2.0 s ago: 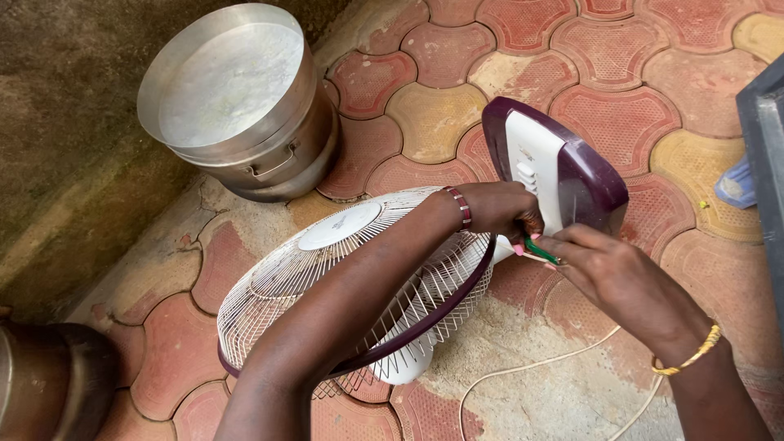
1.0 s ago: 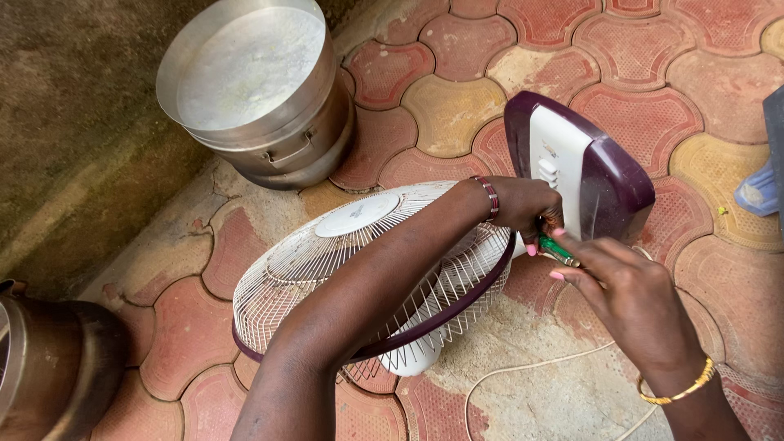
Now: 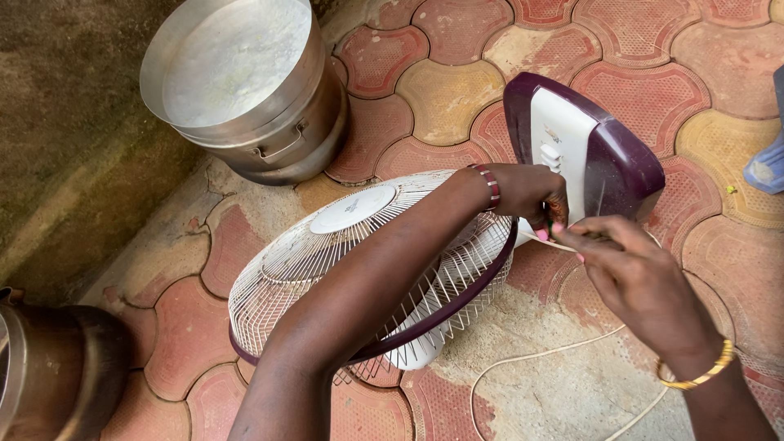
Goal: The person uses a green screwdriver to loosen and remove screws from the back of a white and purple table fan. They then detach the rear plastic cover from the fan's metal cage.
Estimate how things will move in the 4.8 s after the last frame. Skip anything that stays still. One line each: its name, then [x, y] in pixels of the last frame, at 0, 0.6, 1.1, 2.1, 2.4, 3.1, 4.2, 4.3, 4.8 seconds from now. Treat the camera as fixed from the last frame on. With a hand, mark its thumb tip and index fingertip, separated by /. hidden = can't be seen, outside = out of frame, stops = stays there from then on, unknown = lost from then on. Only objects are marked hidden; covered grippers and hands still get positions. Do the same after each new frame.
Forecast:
green screwdriver: hidden [579, 225] [592, 237] [534, 243] [547, 233] [547, 236] [558, 238] stops
left hand: [547, 238]/[553, 233] [549, 234]/[553, 222] [490, 180]/[493, 158] [524, 231]/[553, 227] [526, 233]/[528, 229] [535, 245]/[545, 242] [545, 251]/[560, 247] stops
right hand: [580, 268]/[557, 233] [575, 242]/[580, 211] [608, 239]/[603, 233] [529, 260]/[535, 241] [531, 259]/[564, 211] [538, 247]/[567, 245] [565, 271]/[566, 251] [577, 266]/[586, 244] [569, 264]/[578, 243]

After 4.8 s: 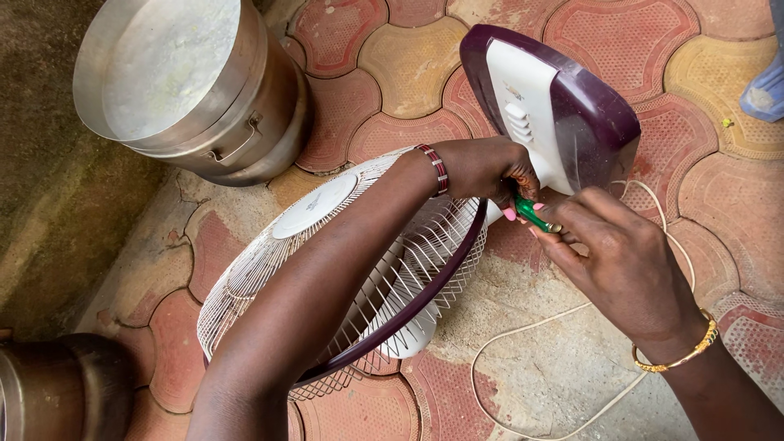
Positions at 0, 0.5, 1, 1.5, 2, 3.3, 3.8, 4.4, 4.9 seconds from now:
green screwdriver: [528, 211] [525, 213] [536, 204] [526, 206] [535, 213] [532, 205] [541, 212] [548, 213] [592, 210]
left hand: [515, 223]/[535, 215] [510, 228]/[524, 212] [522, 223]/[535, 209] [521, 228]/[531, 208] [519, 229]/[529, 211] [524, 220]/[539, 212] [521, 222]/[540, 212] [527, 216]/[544, 212] [447, 168]/[450, 155]
right hand: [539, 240]/[546, 215] [526, 239]/[537, 215] [532, 230]/[544, 193] [536, 232]/[535, 207] [527, 226]/[545, 205] [542, 235]/[543, 201] [537, 234]/[548, 199] [550, 222]/[577, 234] [613, 221]/[628, 225]

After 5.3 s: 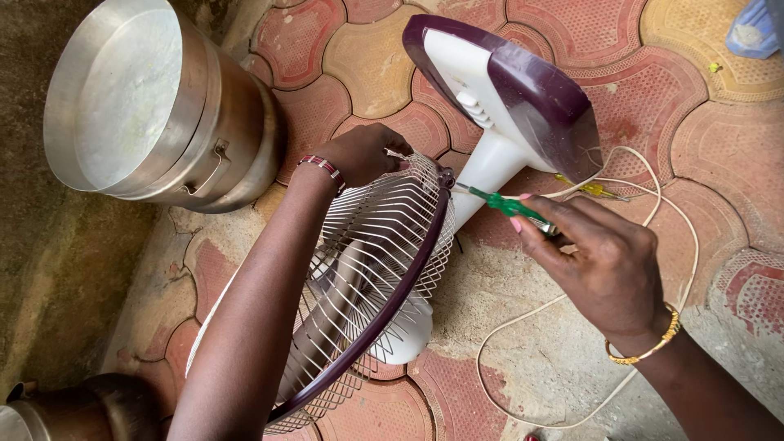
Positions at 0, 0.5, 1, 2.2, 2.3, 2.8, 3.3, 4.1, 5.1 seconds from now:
green screwdriver: [506, 206] [489, 204] [489, 206] [464, 209] [474, 206] [487, 208] [478, 207] [489, 197] [478, 207]
left hand: [407, 167]/[407, 154] [409, 167]/[410, 153] [411, 165]/[413, 150] [471, 226]/[490, 221] [478, 223]/[494, 216] [480, 219]/[491, 210] [479, 220]/[489, 211] [482, 211]/[487, 200] [476, 221]/[484, 201]
right hand: [519, 224]/[525, 198] [501, 225]/[513, 204] [495, 215]/[532, 232] [470, 251]/[474, 227] [483, 245]/[495, 227] [497, 236]/[519, 219] [496, 250]/[496, 218] [495, 219]/[517, 207] [483, 237]/[494, 205]

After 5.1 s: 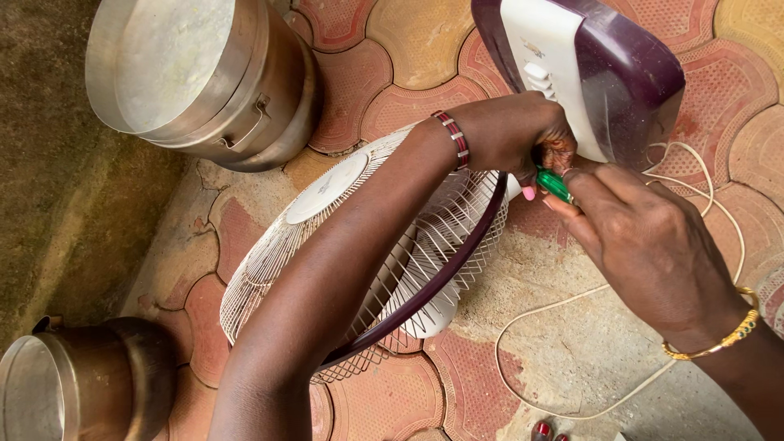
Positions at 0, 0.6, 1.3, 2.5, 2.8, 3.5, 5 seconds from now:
green screwdriver: [551, 183] [548, 192] [539, 171] [641, 210] [609, 198] [560, 186] [546, 174]
left hand: [538, 200]/[550, 179] [533, 207]/[538, 183] [525, 186]/[548, 177] [491, 150]/[491, 143] [496, 151]/[488, 146] [498, 154]/[493, 149] [539, 192]/[562, 179]
right hand: [554, 215]/[571, 182] [562, 244]/[555, 187] [574, 225]/[554, 198] [682, 216]/[696, 210] [645, 240]/[649, 222] [588, 228]/[586, 205] [577, 232]/[561, 200]

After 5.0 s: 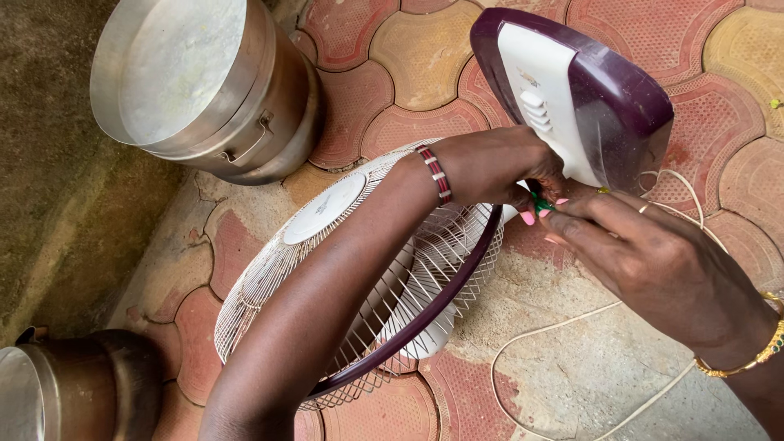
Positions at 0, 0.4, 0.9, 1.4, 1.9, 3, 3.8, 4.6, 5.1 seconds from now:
green screwdriver: [540, 202] [547, 196] [551, 195] [542, 190] [525, 199] [534, 184] [537, 192] [534, 196] [533, 199]
white and purple table fan: [440, 230] [441, 229] [446, 235] [435, 245] [422, 253] [431, 253] stops
left hand: [534, 218]/[556, 205] [540, 214]/[566, 193] [531, 205]/[568, 193] [528, 190]/[547, 177] [525, 203]/[529, 194] [527, 189]/[538, 177] [534, 185]/[552, 167] [537, 212]/[542, 192] [523, 205]/[519, 199]
right hand: [570, 258]/[554, 227] [547, 227]/[574, 197] [529, 199]/[576, 202] [520, 190]/[567, 185] [537, 218]/[528, 209] [530, 205]/[569, 191] [572, 178]/[563, 169] [532, 206]/[581, 220] [582, 187]/[558, 178]

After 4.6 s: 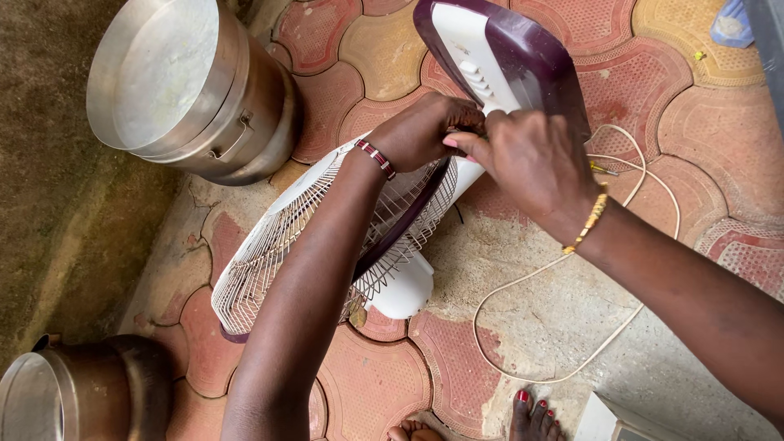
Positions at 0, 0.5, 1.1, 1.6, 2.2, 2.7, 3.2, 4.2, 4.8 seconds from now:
left hand: [475, 157]/[478, 141] [464, 154]/[461, 150] [472, 152]/[477, 139] [470, 161]/[476, 139] [468, 160]/[471, 142] [466, 161]/[476, 141] [464, 147]/[469, 143] [473, 136]/[480, 113] [466, 152]/[467, 140]
right hand: [463, 146]/[506, 155] [496, 122]/[479, 118] [474, 147]/[470, 126] [492, 149]/[471, 136] [482, 154]/[474, 144] [486, 158]/[478, 146] [460, 158]/[485, 146] [464, 145]/[484, 120] [469, 147]/[482, 132]

